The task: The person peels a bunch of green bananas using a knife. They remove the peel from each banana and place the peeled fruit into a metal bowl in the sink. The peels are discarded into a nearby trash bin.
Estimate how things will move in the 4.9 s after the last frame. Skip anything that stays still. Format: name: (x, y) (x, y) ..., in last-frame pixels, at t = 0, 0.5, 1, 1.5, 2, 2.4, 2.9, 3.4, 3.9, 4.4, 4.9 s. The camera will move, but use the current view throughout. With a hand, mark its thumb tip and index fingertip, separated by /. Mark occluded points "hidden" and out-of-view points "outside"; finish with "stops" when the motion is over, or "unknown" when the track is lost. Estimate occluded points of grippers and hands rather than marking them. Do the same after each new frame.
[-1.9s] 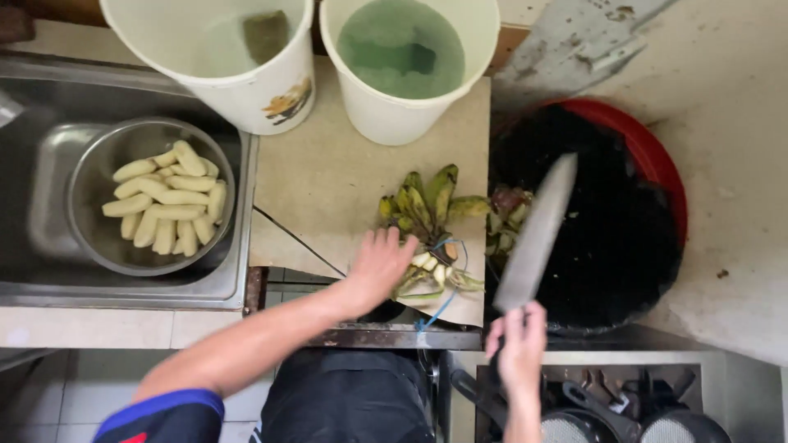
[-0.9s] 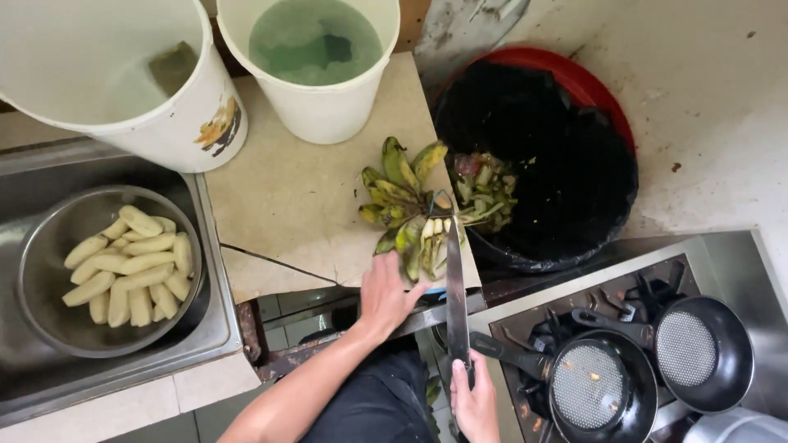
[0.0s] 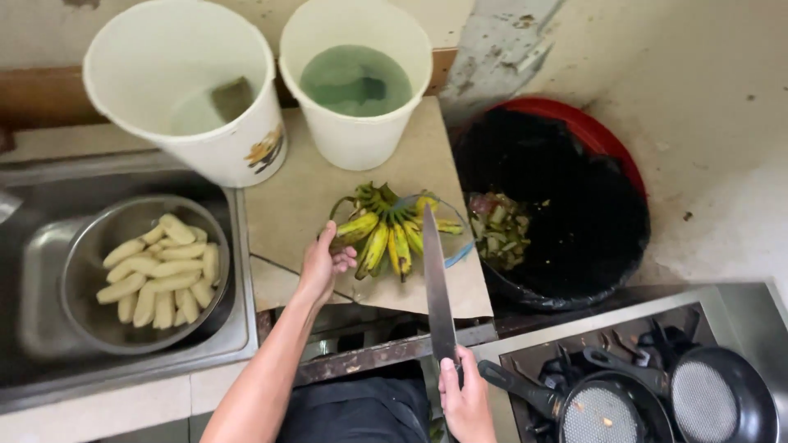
large kitchen knife with black handle: (441, 310) (411, 294) (423, 260) (411, 250) (406, 241) (400, 231) (386, 213) (480, 198) (573, 192) (572, 170) (597, 165)
bunch of green bananas: (392, 231) (387, 231) (415, 239) (412, 245) (418, 244) (412, 238) (399, 206) (399, 198) stops
single banana: (355, 229) (347, 225) (386, 232) (380, 242) (384, 244) (359, 216) (326, 229) (443, 210) (531, 197) (539, 196) (555, 188)
left hand: (332, 223)/(345, 230) (350, 224)/(345, 212) (383, 232)/(392, 223) (376, 240)/(386, 233) (382, 247)/(389, 236) (339, 218)/(346, 210) (308, 214)/(325, 210) (431, 203)/(427, 194) (529, 199)/(514, 173) (530, 182)/(525, 182) (545, 170)/(543, 174)
right hand: (447, 360)/(441, 355) (425, 338)/(426, 323) (429, 314)/(432, 303) (421, 296)/(420, 288) (458, 291)/(433, 275) (413, 267)/(423, 251) (408, 248)/(409, 232) (478, 255)/(484, 226) (566, 239)/(568, 213) (576, 217)/(572, 209) (605, 196)/(600, 181)

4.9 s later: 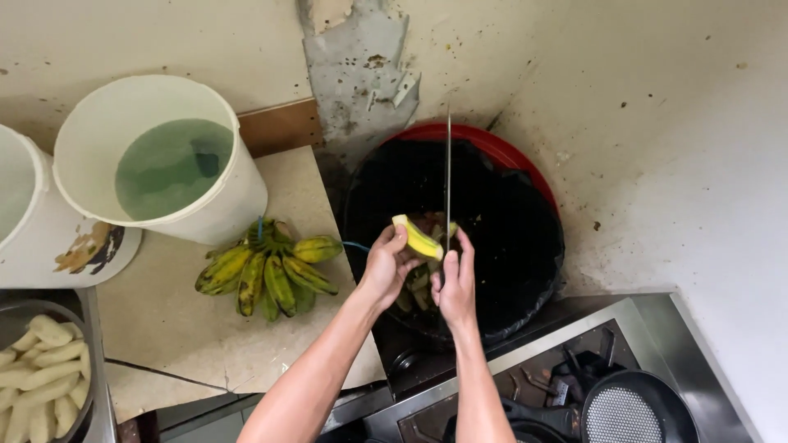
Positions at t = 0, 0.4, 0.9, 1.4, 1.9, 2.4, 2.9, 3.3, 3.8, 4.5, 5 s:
large kitchen knife with black handle: (447, 215) (468, 229) (466, 241) (481, 221) (445, 243) (404, 272) (400, 267) (401, 265) (403, 257) (404, 247) (412, 247)
single banana: (419, 239) (419, 249) (404, 263) (391, 261) (387, 256) (383, 262) (378, 269) (379, 272) (376, 284) (375, 287) (376, 279)
left hand: (400, 224)/(408, 223) (404, 228)/(420, 232) (405, 239)/(418, 244) (392, 236)/(399, 246) (381, 234)/(381, 235) (379, 240)/(389, 245) (370, 249)/(368, 246) (372, 259)/(368, 247) (374, 286)/(371, 263) (383, 295)/(368, 265) (380, 283)/(369, 258)
right hand: (455, 251)/(457, 229) (485, 261)/(455, 303) (428, 264)/(452, 251) (442, 256)/(488, 227) (455, 288)/(441, 270) (405, 329)/(400, 307) (405, 316)/(391, 294) (406, 313)/(389, 291) (409, 306)/(390, 285) (407, 294)/(378, 330) (421, 276)/(391, 318)

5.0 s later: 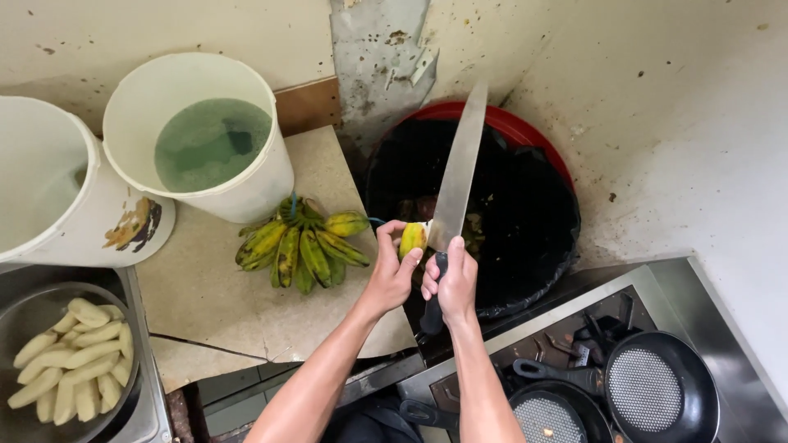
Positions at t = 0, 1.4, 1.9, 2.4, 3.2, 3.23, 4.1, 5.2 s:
large kitchen knife with black handle: (451, 209) (437, 215) (430, 212) (443, 206) (458, 188) (455, 185) (485, 217) (419, 237)
single banana: (412, 244) (413, 233) (409, 236) (410, 235) (416, 235) (412, 234) (412, 225) (397, 235)
left hand: (416, 248)/(405, 225) (399, 217)/(405, 208) (405, 212)/(407, 209) (432, 243)/(421, 223) (416, 225)/(413, 211) (414, 223)/(410, 210) (417, 200)/(421, 195) (386, 200)/(401, 208)
right hand: (460, 236)/(432, 277) (441, 241)/(424, 283) (433, 247)/(419, 287) (451, 243)/(436, 282) (424, 232)/(415, 259) (428, 233)/(419, 260) (497, 233)/(472, 271) (426, 282)/(404, 314)

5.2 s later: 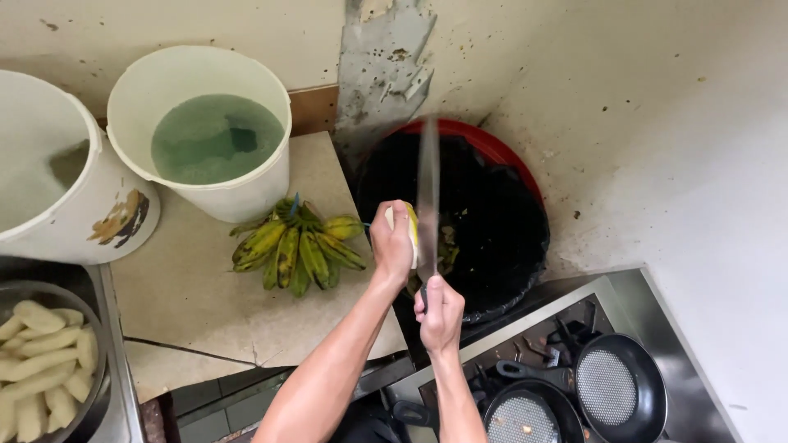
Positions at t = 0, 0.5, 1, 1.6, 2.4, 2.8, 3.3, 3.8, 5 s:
large kitchen knife with black handle: (427, 236) (442, 232) (425, 233) (429, 232) (473, 223) (449, 228) (466, 227) (500, 227) (424, 234)
single banana: (404, 235) (401, 252) (414, 245) (422, 243) (431, 247) (438, 251) (438, 257) (410, 230) (410, 234)
left hand: (395, 201)/(407, 210) (399, 213)/(414, 236) (406, 225)/(412, 228) (416, 228)/(417, 243) (437, 259)/(429, 238) (436, 267)/(437, 244) (437, 267)/(438, 250) (407, 220)/(400, 207) (405, 223)/(407, 216)
right hand: (434, 277)/(411, 309) (449, 270)/(429, 307) (436, 267)/(425, 254) (441, 269)/(424, 295) (476, 254)/(461, 244) (461, 273)/(435, 264) (473, 263)/(445, 301) (508, 251)/(465, 292) (435, 274)/(418, 313)

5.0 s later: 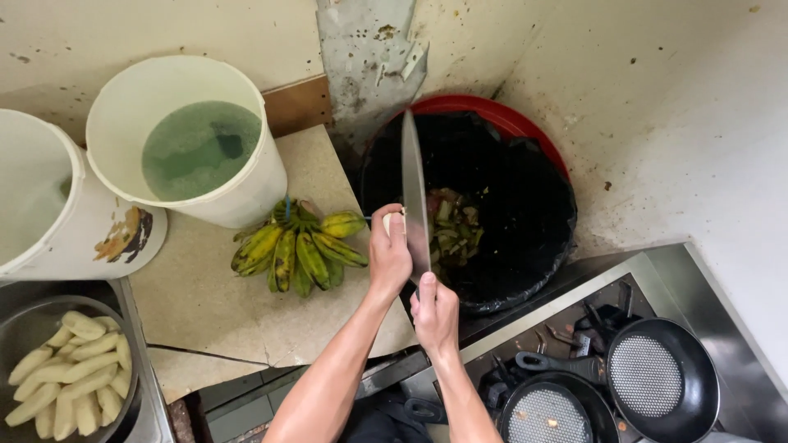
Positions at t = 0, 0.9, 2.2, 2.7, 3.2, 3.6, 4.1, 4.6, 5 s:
large kitchen knife with black handle: (417, 228) (458, 220) (458, 216) (553, 193) (474, 268) (434, 290) (425, 336) (369, 345) (354, 351)
bunch of green bananas: (295, 246) (295, 246) (295, 246) (295, 246) (295, 246) (295, 246) (298, 258) (275, 281) (304, 275)
single banana: (394, 231) (413, 244) (413, 274) (374, 294) (95, 401) (7, 414) stops
single banana: hidden hidden hidden hidden hidden hidden (271, 268) (243, 279) (279, 282)
left hand: (395, 218)/(400, 208) (427, 230)/(406, 210) (425, 283)/(430, 252) (382, 289)/(384, 278) (94, 412)/(72, 408) (242, 276)/(235, 248) (261, 287)/(261, 258) (239, 287)/(242, 267) (286, 292)/(273, 272)
right hand: (430, 271)/(414, 312) (431, 278)/(453, 236) (443, 273)/(466, 233) (522, 212)/(556, 212) (461, 293)/(467, 296) (425, 327)/(433, 316) (430, 379)/(435, 359) (378, 387)/(377, 371) (370, 402)/(373, 382)

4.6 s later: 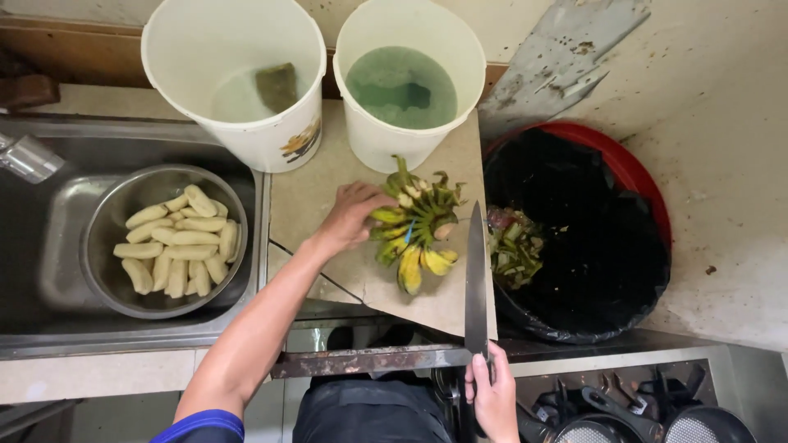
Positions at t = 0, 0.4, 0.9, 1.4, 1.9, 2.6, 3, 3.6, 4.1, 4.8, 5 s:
large kitchen knife with black handle: (477, 317) (465, 317) (474, 314) (486, 325) (486, 324) (483, 303) (500, 290) (561, 272) (655, 249) (647, 240) (633, 234)
bunch of green bananas: (415, 228) (436, 233) (434, 236) (434, 241) (435, 247) (436, 243) (443, 238) stops
single banana: (388, 215) (412, 230) (408, 236) (410, 248) (411, 254) (412, 249) (400, 194) (465, 220) (611, 248) (597, 250) (591, 251)
left hand: (377, 221)/(396, 204) (415, 242)/(410, 219) (408, 245)/(403, 229) (407, 255)/(406, 239) (411, 263)/(411, 249) (413, 256)/(410, 240) (393, 192)/(392, 183) (454, 215)/(461, 211) (620, 257)/(606, 235) (603, 243)/(595, 240) (594, 236)/(584, 241)
right hand: (478, 358)/(474, 343) (474, 367)/(471, 352) (493, 364)/(487, 356) (509, 376)/(517, 382) (509, 375)/(526, 386) (503, 327)/(509, 338) (515, 309)/(515, 321) (559, 328)/(569, 309) (640, 303)/(637, 272) (634, 289)/(628, 268) (625, 281)/(619, 262)

